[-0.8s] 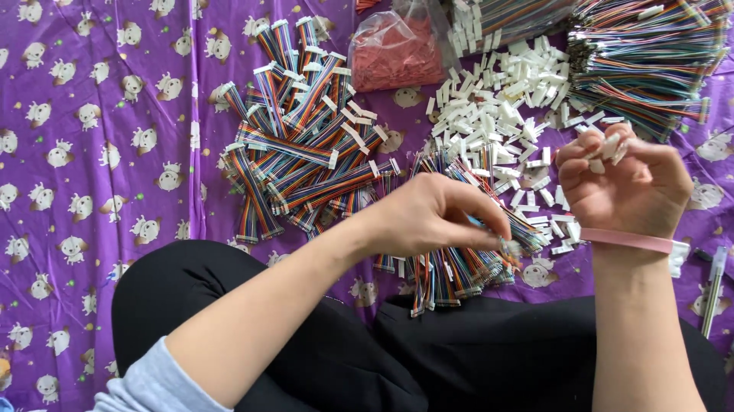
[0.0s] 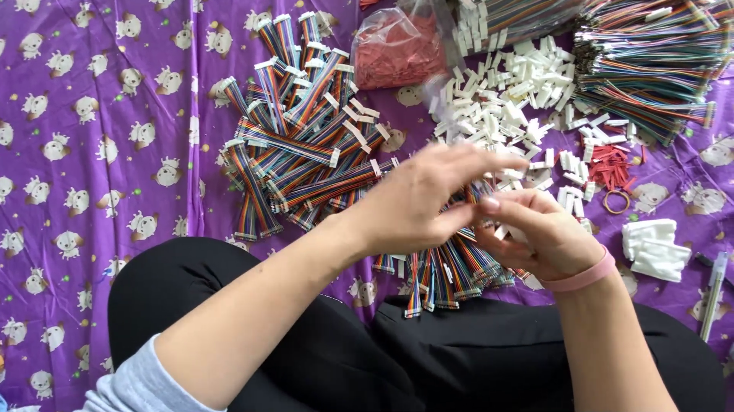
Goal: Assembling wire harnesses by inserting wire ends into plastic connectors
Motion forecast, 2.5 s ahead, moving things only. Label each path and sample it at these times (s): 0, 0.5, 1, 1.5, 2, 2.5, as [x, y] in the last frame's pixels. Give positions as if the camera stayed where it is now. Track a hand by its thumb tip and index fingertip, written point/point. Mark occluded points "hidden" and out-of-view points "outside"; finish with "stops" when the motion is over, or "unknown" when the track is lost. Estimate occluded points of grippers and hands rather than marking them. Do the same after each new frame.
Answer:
rainbow ribbon cable: [455, 143] [487, 114] [457, 133] [425, 191] [426, 238] [418, 234]
handful of white plastic connectors: [507, 232] [491, 234] hidden hidden hidden hidden
left hand: [484, 209]/[522, 168] [493, 178]/[500, 191] [480, 167]/[480, 180] [454, 125]/[462, 130] [477, 209]/[479, 207] [472, 208]/[475, 202]
right hand: [485, 203]/[510, 243] [468, 206]/[457, 214] [445, 218]/[439, 233] [448, 224]/[445, 252] [490, 174]/[475, 183] [494, 174]/[476, 187]

